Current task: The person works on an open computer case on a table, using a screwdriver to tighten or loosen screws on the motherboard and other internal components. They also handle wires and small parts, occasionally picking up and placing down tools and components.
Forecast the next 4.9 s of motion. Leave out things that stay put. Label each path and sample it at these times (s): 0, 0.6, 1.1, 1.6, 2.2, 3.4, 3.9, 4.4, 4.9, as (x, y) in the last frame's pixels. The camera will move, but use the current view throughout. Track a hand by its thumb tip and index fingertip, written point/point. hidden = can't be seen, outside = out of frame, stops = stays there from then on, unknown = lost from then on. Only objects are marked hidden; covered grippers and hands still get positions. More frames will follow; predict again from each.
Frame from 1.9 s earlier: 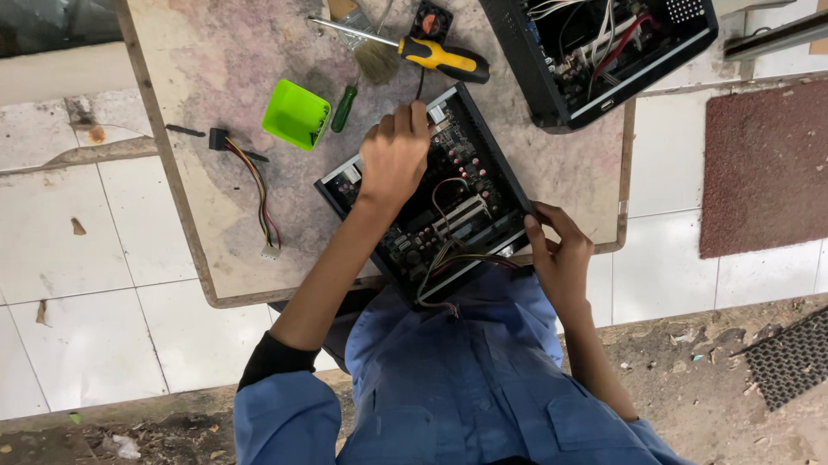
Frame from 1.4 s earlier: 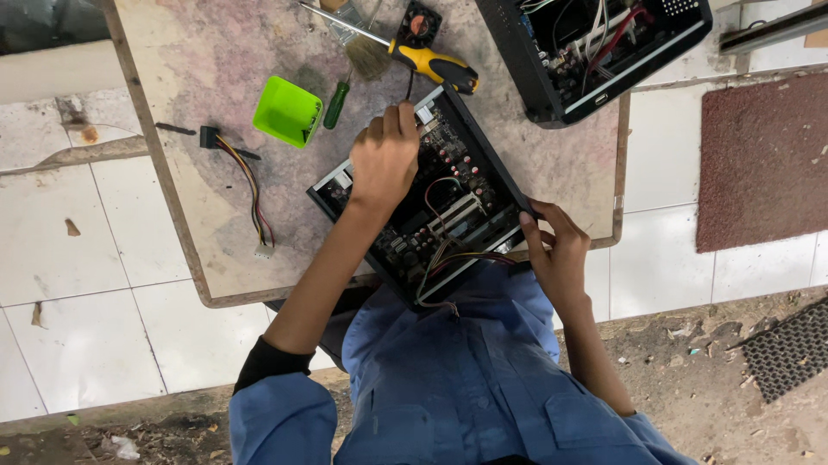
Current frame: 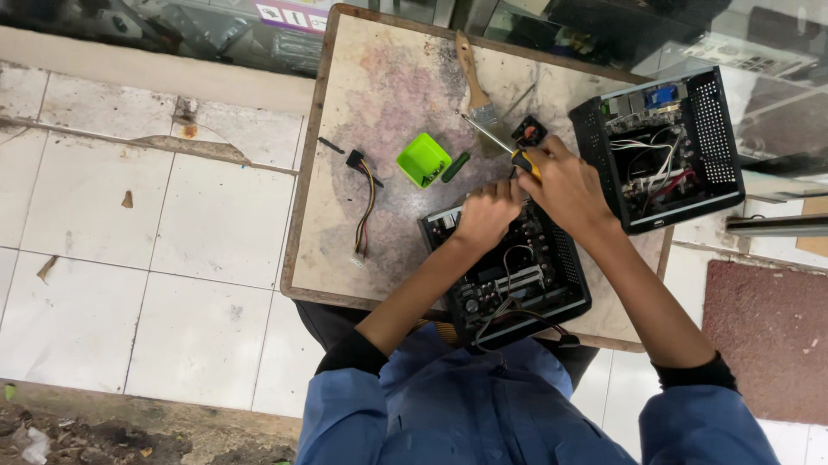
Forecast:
yellow and black screwdriver: (517, 156) (511, 154) (511, 155) (512, 155) (514, 156) (600, 226) (601, 239) (591, 251) (585, 256)
small metal screw: hidden hidden hidden hidden hidden (531, 152) (529, 162) (520, 173) (513, 183)
left hand: (506, 186)/(507, 200) (501, 187)/(507, 202) (501, 190)/(508, 201) (502, 188)/(507, 204) (503, 188)/(506, 204) (507, 151)/(527, 151) (520, 172)/(527, 162) (507, 169)/(517, 158) (507, 182)/(513, 172)
right hand: (518, 174)/(527, 156) (509, 172)/(518, 151) (513, 170)/(521, 150) (515, 171)/(522, 153) (516, 169)/(520, 153) (598, 243)/(609, 222) (601, 256)/(610, 235) (593, 268)/(601, 246) (579, 274)/(589, 251)

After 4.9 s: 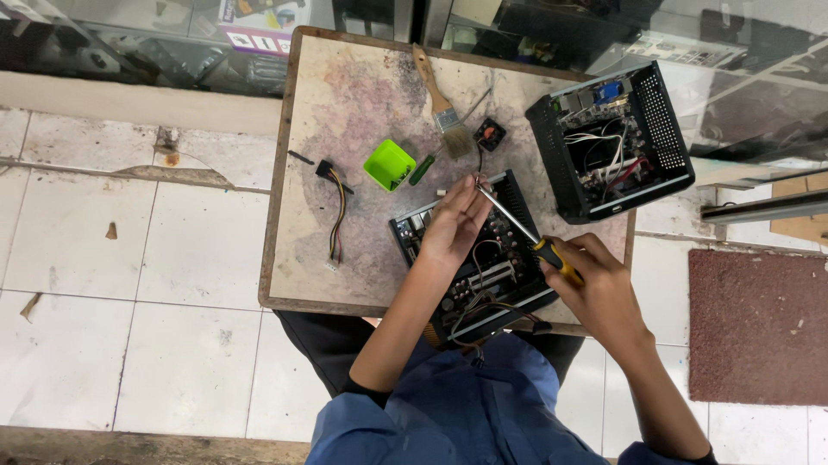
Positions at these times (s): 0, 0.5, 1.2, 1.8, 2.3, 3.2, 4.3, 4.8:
yellow and black screwdriver: (543, 247) (544, 267) (554, 291) (560, 298) (554, 299) (586, 302) (559, 294) (616, 322)
small metal screw: (476, 185) (475, 196) (481, 228) (487, 220) (497, 236) (556, 231) hidden (554, 257)
left hand: (470, 184)/(476, 175) (466, 202)/(471, 187) (479, 220)/(486, 208) (480, 231)/(488, 218) (492, 234)/(495, 223) (486, 207)/(477, 169) (486, 197)/(475, 177) (488, 194)/(478, 181)
right hand: (539, 264)/(547, 242) (543, 287)/(549, 265) (553, 310)/(559, 286) (561, 317)/(567, 293) (553, 317)/(559, 298) (582, 317)/(594, 305) (553, 303)/(562, 290) (619, 344)/(625, 319)

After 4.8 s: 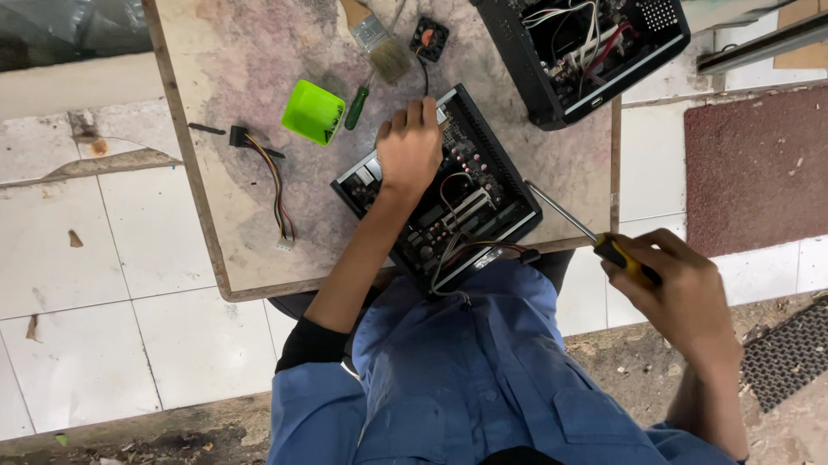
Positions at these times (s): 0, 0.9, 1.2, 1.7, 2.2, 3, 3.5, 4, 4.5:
yellow and black screwdriver: (604, 244) (609, 258) (604, 261) (601, 259) (581, 233) (564, 229) (561, 227) (558, 226) (552, 223)
small metal screw: (527, 183) (533, 199) (526, 201) (522, 208) hidden hidden hidden hidden hidden
left hand: (442, 118)/(425, 106) (491, 198)/(456, 112) (466, 204)/(460, 132) (462, 197)/(462, 170) (455, 188)/(459, 176) (445, 186)/(453, 183) (445, 189)/(455, 181) (445, 193)/(451, 183) (444, 184)/(450, 182)
right hand: (609, 269)/(614, 239) (617, 280)/(620, 254) (616, 282)/(617, 255) (607, 280)/(611, 254) (582, 251)/(595, 232) (566, 247)/(587, 231) (562, 244)/(586, 233) (560, 243)/(583, 232) (553, 239)/(569, 223)

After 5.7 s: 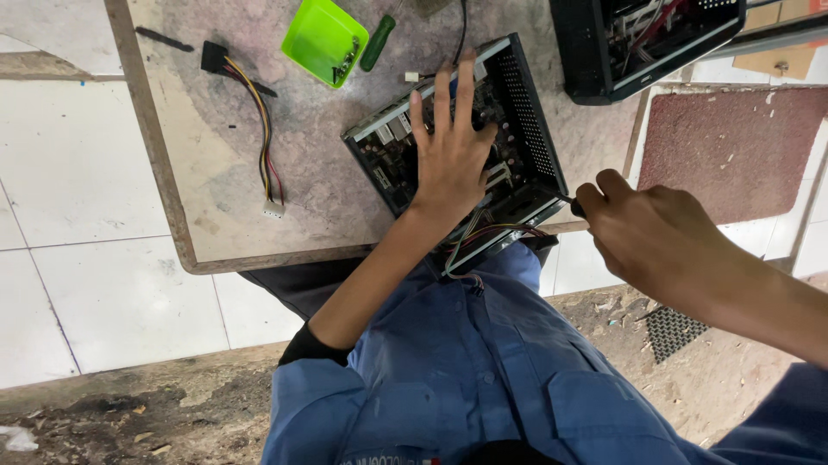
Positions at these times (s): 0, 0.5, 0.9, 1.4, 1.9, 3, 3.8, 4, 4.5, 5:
yellow and black screwdriver: (580, 207) (584, 208) (583, 214) (593, 193) (585, 200) (583, 204) (583, 203) (570, 197) (568, 198) (581, 195)
left hand: (477, 154)/(488, 145) (483, 164)/(487, 147) (479, 160)/(487, 145) (479, 161)/(485, 144) (478, 165)/(484, 145) (473, 154)/(499, 126) (471, 154)/(489, 135) (476, 160)/(488, 136) (479, 156)/(486, 137) (477, 159)/(483, 141)
right hand: (621, 218)/(600, 213) (665, 229)/(599, 193) (636, 228)/(619, 237) (610, 205)/(644, 203) (647, 204)/(616, 206) (669, 224)/(596, 190) (665, 238)/(596, 190) (643, 197)/(602, 203) (659, 204)/(617, 218) (640, 201)/(636, 209)

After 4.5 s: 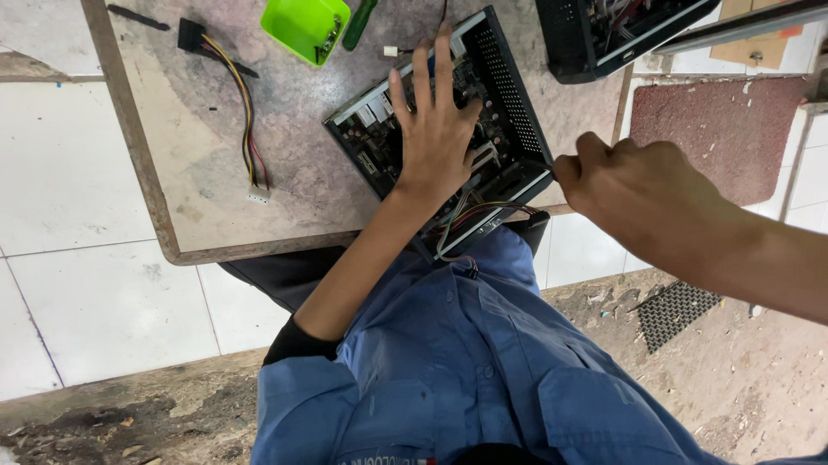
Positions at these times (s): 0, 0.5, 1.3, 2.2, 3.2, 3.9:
yellow and black screwdriver: (556, 172) (569, 169) (574, 191) (564, 194) (581, 178) (576, 185)
left hand: (467, 137)/(472, 117) (464, 141)/(470, 121) (457, 133)/(469, 124) (449, 138)/(478, 120) (446, 144)/(460, 121) (441, 148)/(458, 105)
right hand: (646, 172)/(606, 189) (627, 171)/(624, 180) (589, 218)/(599, 204) (596, 205)/(595, 218) (599, 203)/(618, 173) (623, 212)/(589, 188)

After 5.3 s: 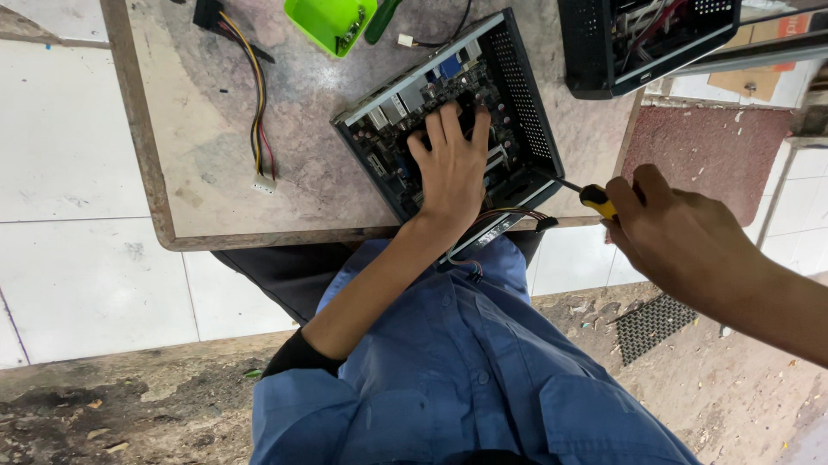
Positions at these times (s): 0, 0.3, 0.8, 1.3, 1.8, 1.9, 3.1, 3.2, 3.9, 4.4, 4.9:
yellow and black screwdriver: (591, 195) (595, 197) (634, 207) (606, 234) (657, 243) (650, 242) (605, 254) (578, 253) (517, 268) (525, 272) (530, 271)
small metal screw: hidden hidden (534, 148) (522, 161) hidden hidden hidden (532, 187) (485, 204) (496, 215) (495, 214)
left hand: (459, 162)/(479, 114) (464, 171)/(480, 113) (480, 134)/(485, 113) (482, 151)/(492, 142) (499, 186)/(504, 182) (497, 189)/(501, 186) (533, 185)/(546, 180) (523, 193)/(532, 183) (482, 209)/(479, 196) (500, 225)/(496, 208) (492, 213)/(492, 196)
right hand: (612, 233)/(623, 199) (608, 217)/(642, 208) (667, 248)/(695, 224) (629, 269)/(649, 255) (662, 271)/(657, 264) (653, 270)/(650, 264) (610, 275)/(600, 270) (581, 275)/(574, 271) (531, 291)/(536, 278) (526, 299)/(554, 283) (536, 299)/(561, 286)

